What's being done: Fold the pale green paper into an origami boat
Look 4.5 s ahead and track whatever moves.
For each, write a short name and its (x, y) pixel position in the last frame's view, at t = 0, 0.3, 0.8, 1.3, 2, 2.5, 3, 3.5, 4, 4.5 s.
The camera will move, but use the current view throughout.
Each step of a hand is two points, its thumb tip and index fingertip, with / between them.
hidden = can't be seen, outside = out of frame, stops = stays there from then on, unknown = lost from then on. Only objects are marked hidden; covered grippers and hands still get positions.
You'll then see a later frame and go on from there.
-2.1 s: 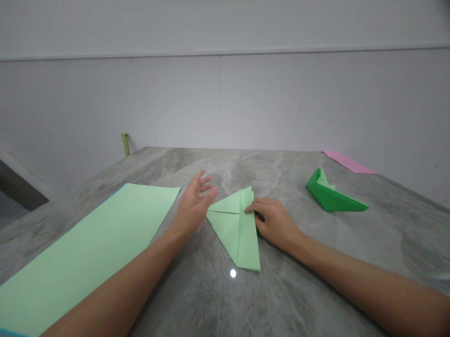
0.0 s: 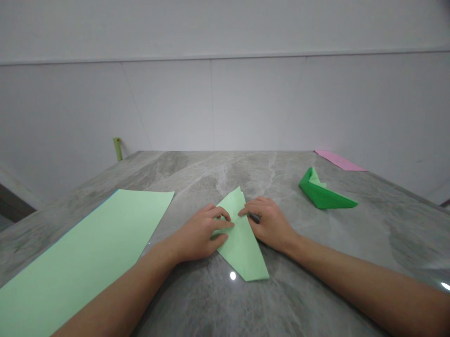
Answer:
pale green folded paper: (239, 235) (241, 236) (243, 238) (242, 237) (239, 238) (241, 235) (235, 232) (235, 240) (233, 242) (230, 239)
left hand: (227, 237)/(238, 230) (228, 240)/(240, 230) (231, 243)/(242, 231) (230, 245)/(237, 222) (236, 248)/(230, 209) (235, 247)/(239, 234) (229, 239)/(229, 219) (233, 252)/(232, 233) (232, 239)/(233, 228) (223, 226)/(219, 237)
right hand: (248, 218)/(238, 218) (249, 219)/(238, 218) (250, 219)/(238, 216) (242, 224)/(238, 193) (237, 243)/(229, 207) (236, 244)/(228, 211) (241, 257)/(228, 220) (239, 252)/(228, 220) (236, 257)/(227, 224) (235, 255)/(226, 227)

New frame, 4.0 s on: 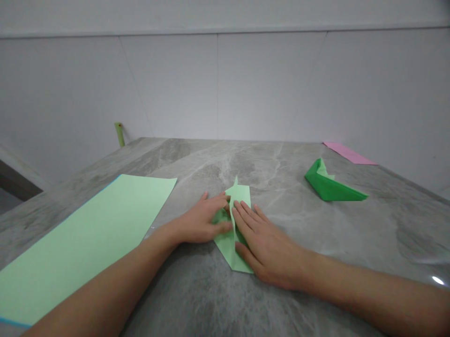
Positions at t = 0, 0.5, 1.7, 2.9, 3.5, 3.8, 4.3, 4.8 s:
pale green folded paper: (235, 228) (232, 226) (235, 234) (235, 209) (239, 220) (241, 223) (248, 233) (248, 234)
left hand: (234, 226)/(235, 215) (225, 213)/(221, 223) (230, 225)/(232, 224) (221, 214)/(227, 215) (229, 218)/(229, 219) (229, 215)/(231, 211) (229, 219)/(231, 218) (228, 220)/(232, 217)
right hand: (237, 243)/(229, 211) (237, 241)/(228, 214) (249, 225)/(229, 208) (245, 215)/(243, 217) (251, 216)/(248, 222) (250, 218)/(245, 220) (253, 224)/(251, 228) (251, 225)/(247, 227)

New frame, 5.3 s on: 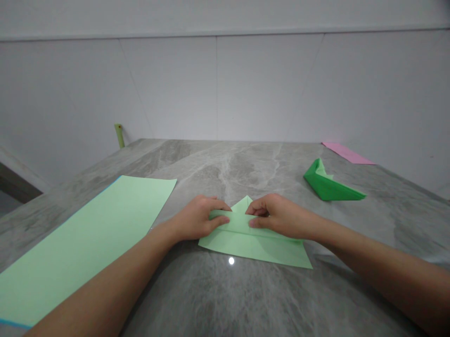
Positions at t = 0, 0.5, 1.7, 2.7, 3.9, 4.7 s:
pale green folded paper: (247, 235) (247, 234) (242, 218) (242, 217) (242, 211) (235, 215)
left hand: (228, 220)/(231, 215) (228, 220)/(232, 215) (234, 224)/(244, 213) (230, 221)/(246, 215) (226, 229)/(231, 210) (243, 222)/(243, 202)
right hand: (251, 225)/(247, 226) (250, 224)/(247, 225) (249, 203)/(250, 206) (248, 202)/(250, 203) (249, 231)/(247, 206) (244, 240)/(249, 220)

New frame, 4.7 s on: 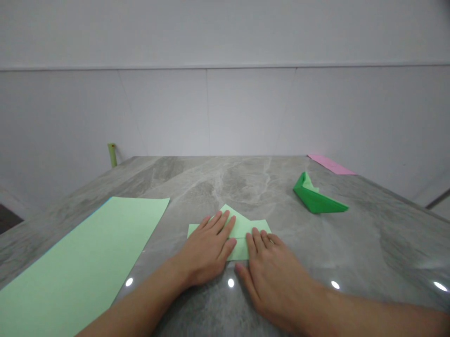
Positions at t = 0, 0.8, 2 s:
pale green folded paper: (229, 236) (218, 240) (217, 239)
left hand: (237, 244)/(236, 221) (223, 230)/(220, 209) (222, 216)/(206, 187)

